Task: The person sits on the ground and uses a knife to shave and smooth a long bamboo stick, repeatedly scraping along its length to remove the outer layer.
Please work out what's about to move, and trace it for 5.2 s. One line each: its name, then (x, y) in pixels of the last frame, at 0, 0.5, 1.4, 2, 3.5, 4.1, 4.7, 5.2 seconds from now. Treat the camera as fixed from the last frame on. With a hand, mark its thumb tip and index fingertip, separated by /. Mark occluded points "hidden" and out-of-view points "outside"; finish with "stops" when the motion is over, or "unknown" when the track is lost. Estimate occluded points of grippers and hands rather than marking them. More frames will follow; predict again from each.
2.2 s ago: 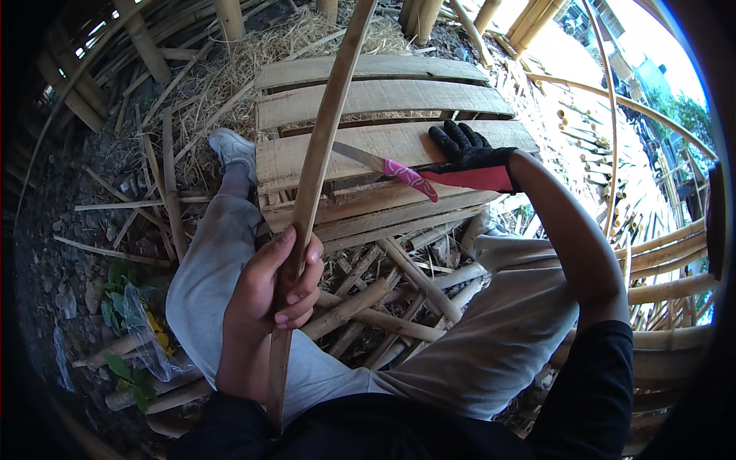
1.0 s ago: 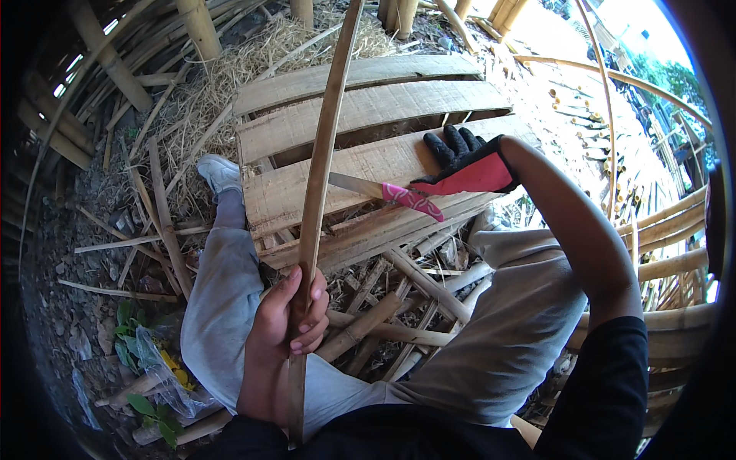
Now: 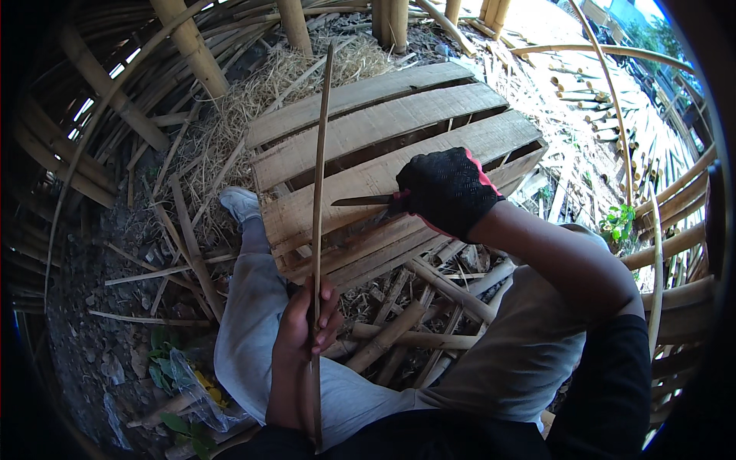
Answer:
long thin bamboo stick: (317, 230) (303, 227) (309, 230) (326, 229) (346, 230) (337, 234) (353, 236) (368, 249)
knife with pink patterned handle: (389, 200) (363, 205) (440, 163) (442, 136) (451, 151) (430, 167) (364, 244) hidden
left hand: (302, 278)/(324, 297) (291, 281)/(312, 301) (297, 281)/(318, 301) (311, 283)/(330, 305) (338, 301)/(345, 319) (332, 301)/(337, 321) (334, 290)/(355, 309) (345, 309)/(363, 333)
right hand: (399, 204)/(417, 197) (395, 211)/(360, 199) (455, 190)/(430, 164) (487, 165)/(451, 134) (488, 168)/(455, 142) (448, 180)/(425, 158) (370, 250)/(380, 238) (356, 232)/(380, 224)

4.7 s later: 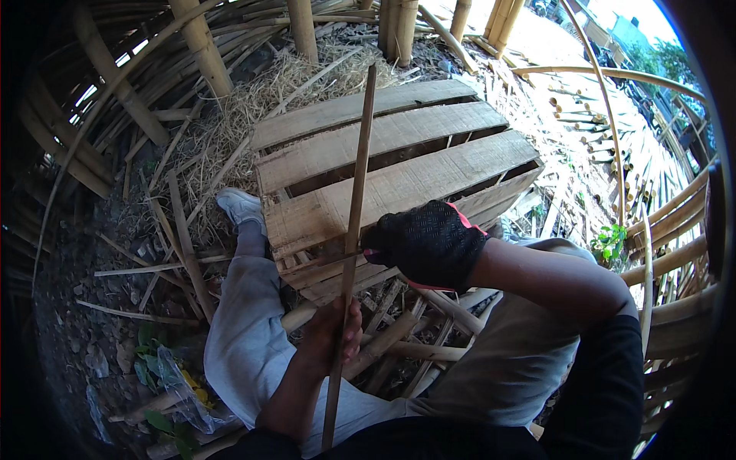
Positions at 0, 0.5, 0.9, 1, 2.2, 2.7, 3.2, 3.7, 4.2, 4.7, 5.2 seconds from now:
long thin bamboo stick: (352, 244) (367, 257) (376, 255) (366, 250) (350, 246) (352, 246) (361, 247) (360, 249) (362, 246) (368, 249) (372, 250)
knife with pink patterned handle: (366, 252) hidden hidden hidden (368, 230) (368, 220) (371, 201) (375, 200) (379, 174) (396, 146) (393, 173)
left hand: (331, 296)/(351, 316) (341, 315)/(359, 340) (345, 321)/(357, 345) (338, 316)/(354, 341) (335, 303)/(353, 325) (334, 304)/(352, 326) (336, 310)/(352, 331) (337, 306)/(353, 327) (336, 307)/(350, 327) (342, 308)/(354, 326) (343, 313)/(357, 331)
right hand: (370, 258)/(380, 247) (357, 240)/(380, 234) (364, 252)/(399, 256) (368, 240)/(407, 233) (390, 247)/(387, 236) (389, 235)/(397, 224) (379, 215)/(395, 200) (385, 193)/(398, 182) (396, 161)/(408, 151) (409, 125)/(425, 121) (421, 149)/(420, 146)

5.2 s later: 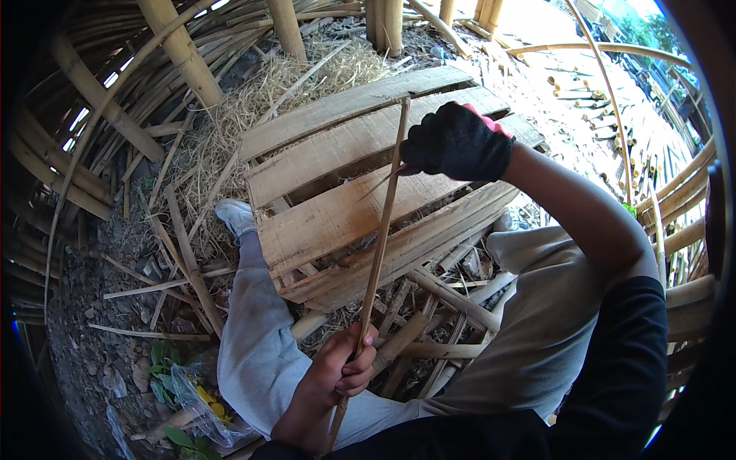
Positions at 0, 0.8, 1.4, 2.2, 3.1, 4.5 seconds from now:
knife with pink patterned handle: (397, 170) (402, 163) (385, 198) (390, 158) (388, 165) (391, 164)
left hand: (352, 323)/(367, 342) (345, 303)/(360, 321) (357, 286)/(378, 303) (354, 293)/(372, 311) stops
right hand: (425, 142)/(424, 138) (414, 171)/(414, 161) (395, 223)/(412, 208) (394, 180)/(409, 165) (399, 173)/(411, 163) (405, 180)/(418, 165)

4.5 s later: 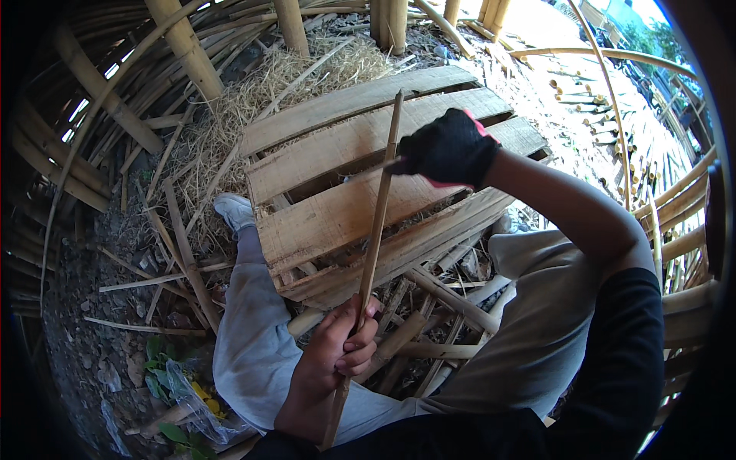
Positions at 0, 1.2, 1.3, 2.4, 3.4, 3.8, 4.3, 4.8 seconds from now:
long thin bamboo stick: (373, 253) (382, 250) (383, 251) (359, 254) (361, 259) (359, 254) (340, 253) (339, 253)
knife with pink patterned handle: (391, 164) (406, 153) (417, 134) (380, 246) (373, 212) (371, 251) (352, 283) (353, 265)
left hand: (351, 298)/(368, 317) (358, 304)/(374, 320) (357, 303)/(374, 320) (353, 306)/(351, 308) (354, 306)/(359, 312) (339, 293)/(356, 312) (326, 292)/(339, 303) (325, 287)/(341, 302)
right hand: (405, 180)/(418, 165) (421, 148)/(431, 135) (424, 133)/(435, 123) (391, 236)/(405, 218) (384, 215)/(404, 200) (386, 248)/(393, 228) (373, 257)/(378, 239) (368, 260)/(371, 244)

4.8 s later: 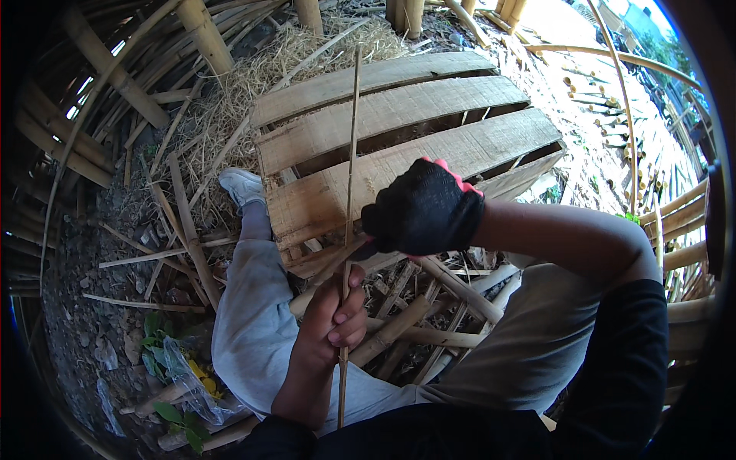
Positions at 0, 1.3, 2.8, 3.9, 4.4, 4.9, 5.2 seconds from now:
long thin bamboo stick: (348, 230) (361, 229) (370, 229) (387, 227) (275, 212) (288, 217) (315, 219)
knife with pink patterned handle: (362, 243) (376, 161) (398, 147) (452, 76) (372, 180) (442, 147) (427, 201)
left hand: (332, 264)/(348, 281) (341, 268)/(363, 291) (348, 267)/(366, 290) (358, 275)/(373, 299) (278, 263)/(284, 274) (289, 262)/(295, 274) (305, 254)/(321, 273)
right hand: (378, 238)/(382, 223) (385, 164)/(404, 150) (395, 175)/(420, 154) (463, 78)/(459, 78) (417, 168)/(376, 156) (454, 168)/(429, 142) (454, 203)/(426, 171)

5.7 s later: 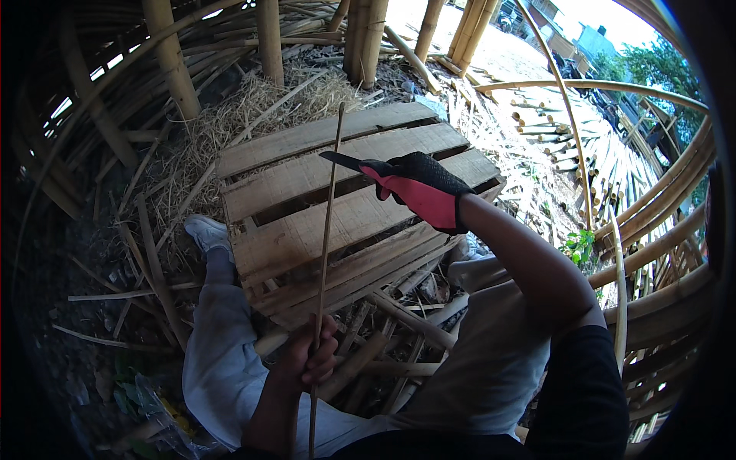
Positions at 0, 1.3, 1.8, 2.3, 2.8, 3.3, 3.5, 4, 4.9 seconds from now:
long thin bamboo stick: (323, 270) (347, 272) (340, 284) (333, 286) (340, 277) (328, 298) (333, 281) (321, 249) (307, 212)
knife with pink patterned handle: (365, 167) (376, 172) (412, 176) (408, 171) (413, 163) (409, 163) (409, 163) (474, 19) (336, 110)
left hand: (308, 313)/(324, 337) (318, 334)/(330, 362) (319, 329)/(328, 353) (321, 307)/(329, 329) (337, 264)/(343, 290) (337, 253)/(341, 280) (336, 254)/(341, 281) (315, 266)/(321, 287) (279, 285)/(294, 322)
right hand: (377, 175)/(388, 194) (380, 174)/(394, 199) (409, 177)/(416, 183) (406, 170)/(413, 177) (410, 164)/(418, 170) (409, 165)/(417, 171) (410, 167)/(416, 172) (476, 44)/(482, 51) (349, 119)/(360, 140)

